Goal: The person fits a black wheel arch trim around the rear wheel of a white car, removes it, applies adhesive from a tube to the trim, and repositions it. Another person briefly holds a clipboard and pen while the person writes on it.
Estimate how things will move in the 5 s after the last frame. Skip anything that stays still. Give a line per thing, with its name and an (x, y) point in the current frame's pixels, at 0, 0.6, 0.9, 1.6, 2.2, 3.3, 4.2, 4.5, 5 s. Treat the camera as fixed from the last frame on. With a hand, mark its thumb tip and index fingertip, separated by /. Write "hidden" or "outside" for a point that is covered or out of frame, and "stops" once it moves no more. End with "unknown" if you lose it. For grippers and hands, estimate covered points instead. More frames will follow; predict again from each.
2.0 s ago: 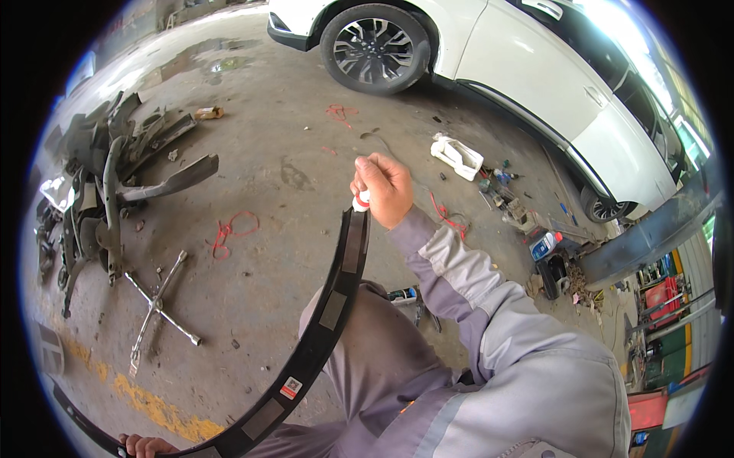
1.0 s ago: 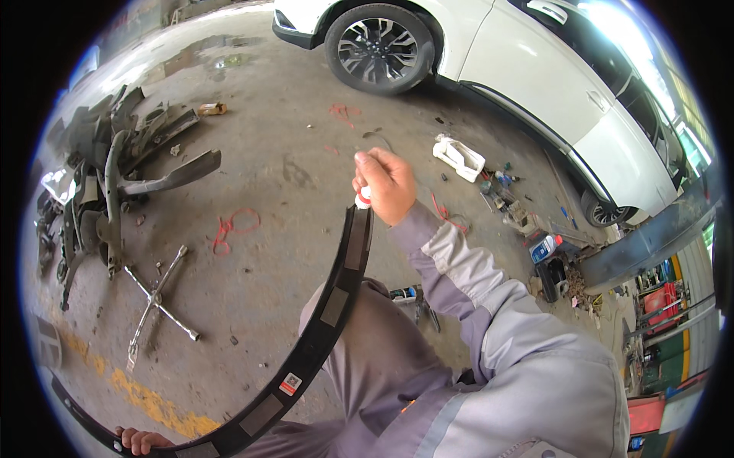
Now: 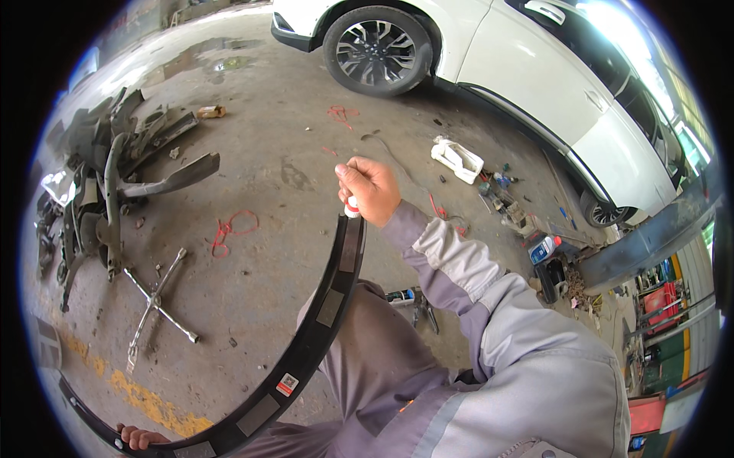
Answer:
black wheel arch trim: (268, 400) (269, 398) (269, 399) (268, 399) (270, 398) (267, 401) (246, 409) (212, 428) (194, 439)
small white glue bottle with red band: (353, 205) (354, 207) (354, 201) (362, 203) (354, 222) (309, 324) (219, 455) outside outside
left hand: (117, 449)/(111, 420) (120, 447)/(116, 421) (120, 448)/(115, 423) (119, 447)/(116, 423) (119, 447)/(117, 421) (118, 453)/(118, 428) (122, 457)/(122, 420) (125, 456)/(124, 418) outside/(128, 421)
right hand: (340, 163)/(349, 186) (342, 165)/(349, 186) (349, 160)/(353, 182) (352, 163)/(355, 185) (339, 181)/(346, 201) (331, 257)/(343, 278) (234, 409)/(254, 417) (189, 457)/outside outside

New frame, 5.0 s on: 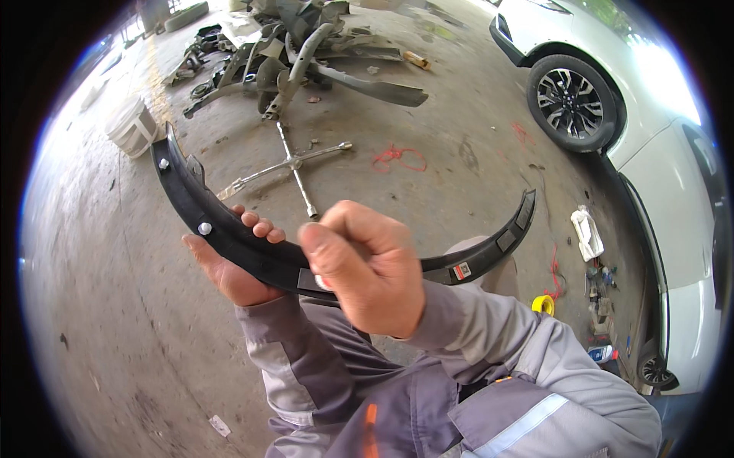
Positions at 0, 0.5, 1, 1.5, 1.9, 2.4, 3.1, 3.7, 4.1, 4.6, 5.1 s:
black wheel arch trim: (296, 273) (362, 276) (349, 233) (350, 218) (343, 219) (309, 229) (290, 221) (349, 230) (395, 196) outside hidden
small white glue bottle with red band: (323, 281) (531, 224) (522, 238) (515, 253) (512, 232) (444, 219) (452, 242) (469, 236) stops
left hand: (181, 242)/(236, 208) (173, 249)/(215, 214) (164, 264)/(193, 226) (172, 256)/(196, 227) (172, 262)/(189, 230) (142, 280)/(167, 247) (165, 247)/(165, 233) (201, 239)/(235, 210) (199, 222)/(243, 189) unknown
right hand: (297, 226)/(308, 251) (570, 196)/(557, 210) (529, 226)/(524, 223) (522, 244)/(505, 252) (503, 241)/(499, 240) (439, 227)/(444, 221) (444, 245)/(453, 239) (526, 260)/(531, 252) (551, 262)/(550, 249) (515, 385)/(515, 388) outside

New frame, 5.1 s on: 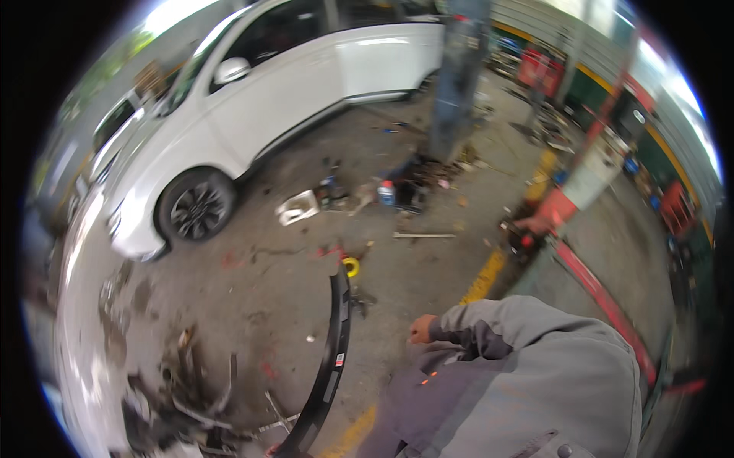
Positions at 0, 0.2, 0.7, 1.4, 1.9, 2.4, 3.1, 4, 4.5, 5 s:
black wheel arch trim: (325, 384) (367, 348) (470, 231) (503, 156) (517, 130) (526, 114) (539, 104) (501, 70) (474, 64) (451, 60)
left hand: outside/(260, 454) (256, 406)/(262, 385) (369, 205)/(387, 198) (429, 120)/(444, 126) (479, 98)/(485, 105) (516, 93)/(515, 95) (528, 80)/(535, 88) (470, 59)/(477, 61) (446, 60)/(451, 59) (428, 62)/(428, 62)
right hand: (410, 342)/(413, 337) (440, 341)/(443, 338) (504, 287)/(499, 301) (546, 164)/(527, 161) (538, 140)/(523, 139) (551, 127)/(539, 125) (575, 130)/(566, 124) (530, 75)/(524, 74) (496, 62)/(490, 62) (462, 55)/(459, 56)

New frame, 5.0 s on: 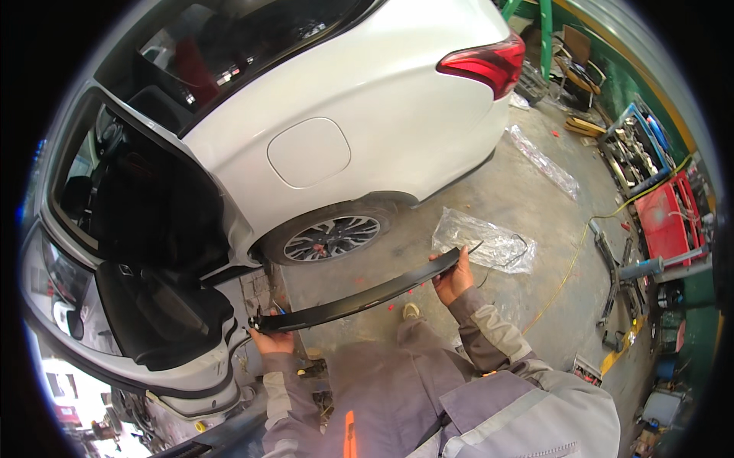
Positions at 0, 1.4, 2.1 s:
black wheel arch trim: (365, 301) (330, 288) (331, 282)
left hand: (250, 327)/(264, 313) (254, 295)/(257, 284) (252, 280)/(256, 271)
right hand: (468, 247)/(442, 256) (409, 221)/(394, 225) (409, 223)/(394, 222)

